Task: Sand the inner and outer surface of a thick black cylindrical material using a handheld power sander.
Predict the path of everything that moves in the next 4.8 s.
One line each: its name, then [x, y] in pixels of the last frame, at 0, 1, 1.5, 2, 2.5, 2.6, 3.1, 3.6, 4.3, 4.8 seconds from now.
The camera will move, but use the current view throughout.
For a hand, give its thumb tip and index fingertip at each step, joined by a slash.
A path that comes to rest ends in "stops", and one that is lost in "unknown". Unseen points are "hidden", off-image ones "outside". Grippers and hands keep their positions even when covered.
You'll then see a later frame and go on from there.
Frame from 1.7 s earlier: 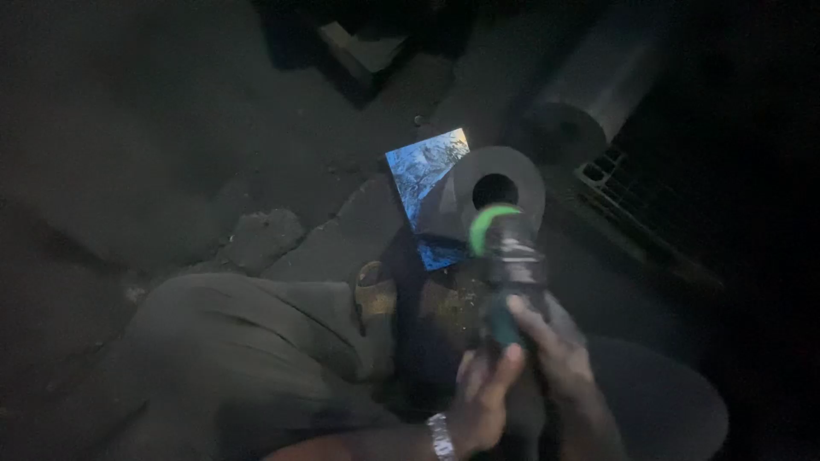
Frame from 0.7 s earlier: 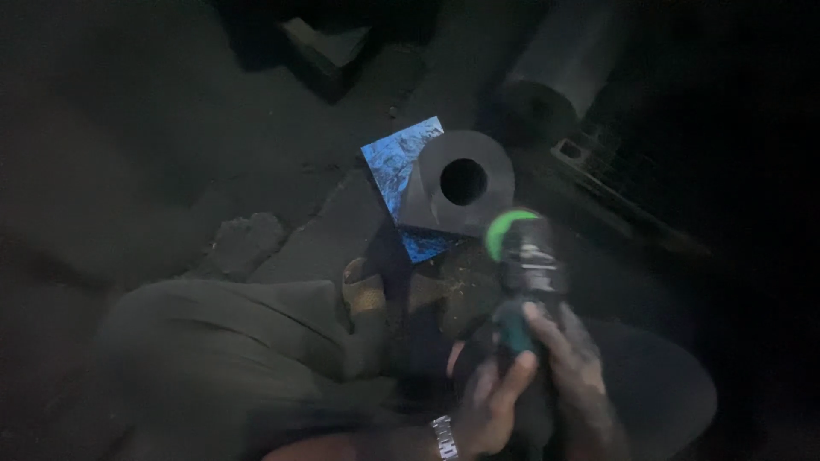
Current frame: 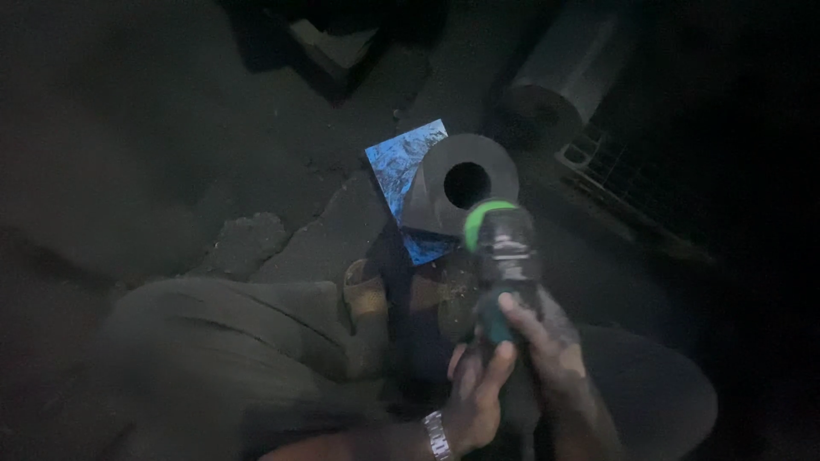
power sander with green disc: [506, 279] [568, 314] [539, 298] [542, 286] [524, 293] [502, 295] [525, 280] [551, 275] [518, 288] [519, 280]
left hand: [507, 343]/[515, 367] [478, 260]/[480, 204] [487, 335]/[481, 327] [543, 371]/[553, 364] [543, 381]/[533, 380] [531, 397]/[543, 378] [535, 364]/[540, 379] [553, 358]/[569, 348] [546, 371]/[558, 370] [547, 359]/[546, 350]
right hand: [511, 323]/[504, 296] [589, 338]/[542, 330] [559, 310]/[528, 309] [533, 348]/[543, 306] [532, 312]/[525, 307] [509, 318]/[524, 311] [537, 316]/[526, 289] [558, 289]/[550, 299] [541, 336]/[535, 310] [525, 293]/[551, 295]

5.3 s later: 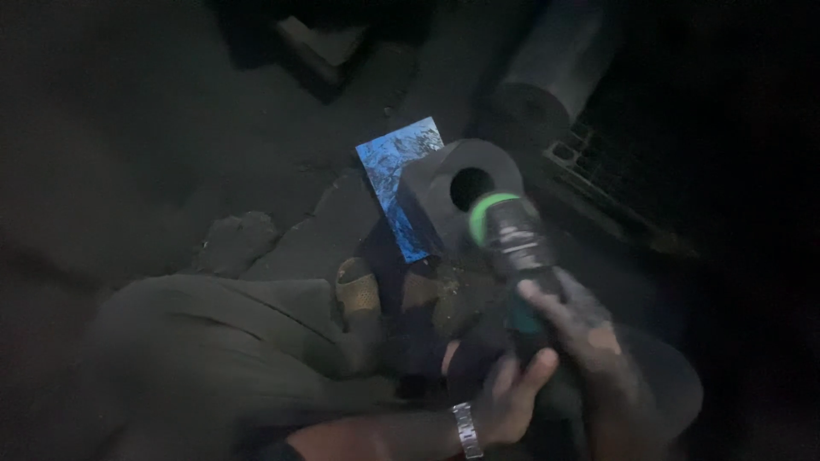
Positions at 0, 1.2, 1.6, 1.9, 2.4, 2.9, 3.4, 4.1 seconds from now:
power sander with green disc: [521, 269] [498, 249] [494, 255] [537, 267] [549, 266] [542, 269] [547, 277] [592, 297]
left hand: [541, 347]/[555, 346] [519, 327]/[528, 350] [518, 342]/[532, 346] [531, 340]/[550, 338] [543, 339]/[559, 334] [547, 347]/[560, 353] [551, 351]/[565, 360] [472, 286]/[451, 230]
right hand: [534, 333]/[532, 284] [505, 261]/[507, 252] [500, 319]/[499, 276] [523, 334]/[538, 283] [565, 279]/[555, 283] [538, 335]/[549, 287] [567, 310]/[555, 289] [603, 314]/[575, 304]

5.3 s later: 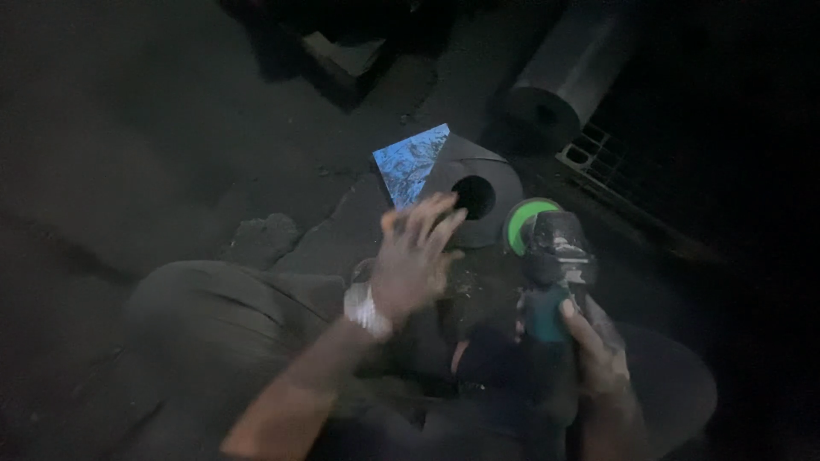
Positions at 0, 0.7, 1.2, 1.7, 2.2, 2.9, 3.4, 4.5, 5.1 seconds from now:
power sander with green disc: [553, 279] [544, 280] [542, 295] [542, 277] [546, 268] [508, 276] [490, 281] [557, 296] [515, 295]
left hand: [465, 269]/[461, 220] [537, 343]/[537, 359] [537, 364]/[553, 374] [529, 353]/[540, 360] [536, 333]/[555, 348] [526, 345]/[544, 338] [506, 358]/[518, 351] [441, 258]/[468, 218] [506, 370]/[505, 396]
right hand: [568, 295]/[534, 294] [550, 332]/[550, 300] [559, 318]/[553, 309] [535, 345]/[541, 296] [547, 314]/[544, 281] [508, 295]/[524, 286] [503, 342]/[495, 307] [550, 321]/[539, 317] [526, 322]/[520, 310]

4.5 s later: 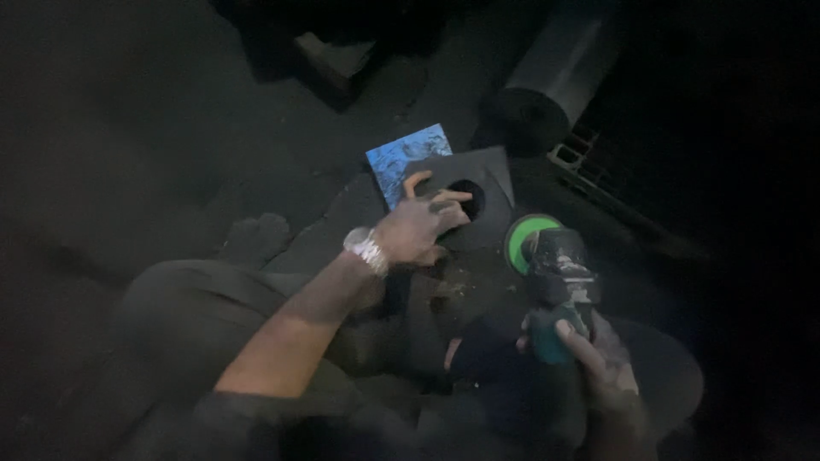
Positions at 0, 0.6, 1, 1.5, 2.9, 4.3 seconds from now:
power sander with green disc: [559, 292] [516, 292] [538, 292] [529, 280] [506, 284] [561, 302]
left hand: [442, 254]/[469, 214] [508, 366]/[507, 392] [535, 366]/[536, 400] [519, 352]/[522, 380] [515, 355]/[532, 366] [465, 276]/[473, 229]
right hand: [552, 317]/[540, 313] [527, 318]/[521, 307] [536, 346]/[529, 308] [528, 294]/[530, 299] [504, 308]/[518, 301] [568, 324]/[542, 313]

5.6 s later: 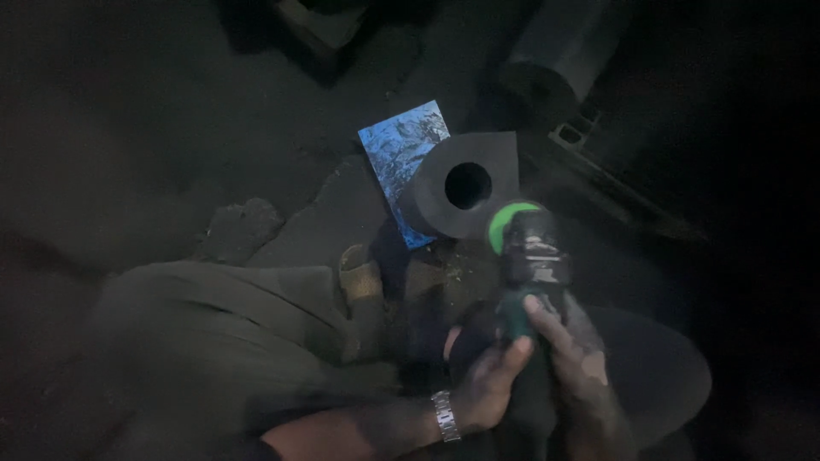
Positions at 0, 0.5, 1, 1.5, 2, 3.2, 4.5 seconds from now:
power sander with green disc: [529, 279] [512, 280] [531, 265] [540, 270] [528, 280] [554, 253] [529, 292]
left hand: [521, 338]/[542, 345] [512, 341]/[532, 347] [528, 321]/[550, 334] [532, 323]/[555, 344] [520, 341]/[538, 349] [551, 306]/[562, 325] [510, 357]/[519, 359]
right hand: [539, 311]/[535, 292] [533, 314]/[538, 295] [531, 327]/[531, 292] [551, 301]/[546, 286] [533, 335]/[535, 300] [544, 315]/[556, 274] [554, 312]/[536, 304]

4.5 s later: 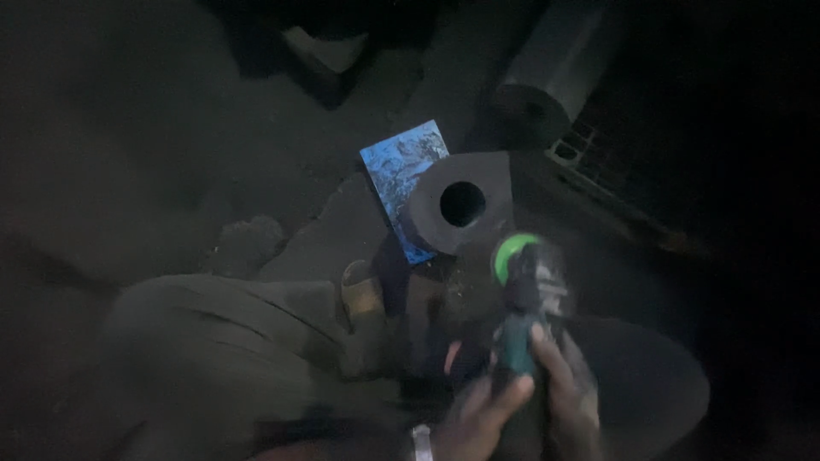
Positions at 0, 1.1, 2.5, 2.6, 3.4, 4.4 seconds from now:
power sander with green disc: [527, 310] [501, 305] [537, 284] [538, 282] [524, 294] [535, 306]
left hand: [508, 374]/[519, 377] [502, 373]/[508, 353] [538, 350]/[548, 354] [535, 354]/[551, 362] [526, 356]/[532, 384] [539, 365]/[547, 373]
right hand: [551, 330]/[534, 322] [510, 339]/[510, 334] [548, 319]/[541, 299] [548, 321]/[544, 302] [533, 356]/[535, 317] [526, 362]/[541, 315]

